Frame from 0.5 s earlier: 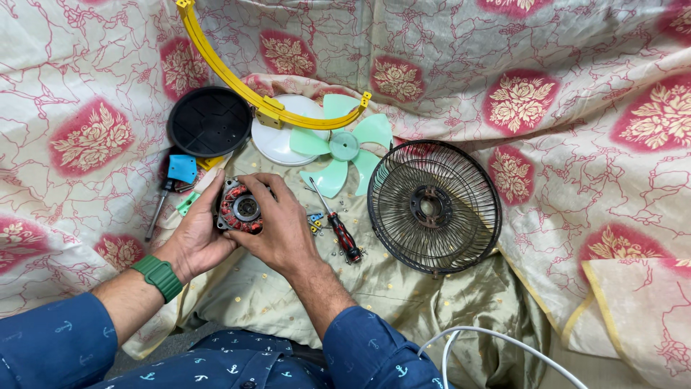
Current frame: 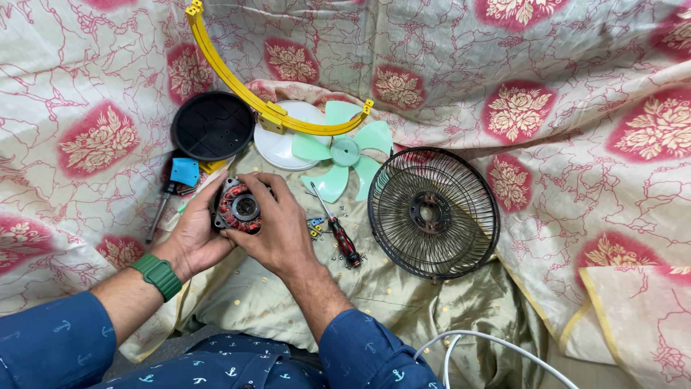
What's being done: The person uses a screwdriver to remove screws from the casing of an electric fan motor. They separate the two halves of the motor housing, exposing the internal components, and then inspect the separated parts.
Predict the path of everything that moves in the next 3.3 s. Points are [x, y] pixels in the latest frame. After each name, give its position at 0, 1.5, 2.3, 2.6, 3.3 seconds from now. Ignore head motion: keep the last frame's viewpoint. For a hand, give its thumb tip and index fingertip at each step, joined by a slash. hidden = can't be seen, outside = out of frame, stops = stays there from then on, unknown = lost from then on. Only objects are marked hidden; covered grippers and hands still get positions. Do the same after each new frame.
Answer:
fan motor housing with copper-wound stator: [241, 206] [240, 197] [246, 191] [248, 192] [252, 192]
left hand: [223, 174]/[249, 180] [221, 162]/[251, 174] [227, 155]/[257, 166] [225, 158]/[258, 171] [225, 162]/[265, 182]
right hand: [227, 238]/[241, 178] [220, 226]/[249, 167] [222, 218]/[256, 161] [227, 218]/[256, 162] [233, 217]/[258, 160]

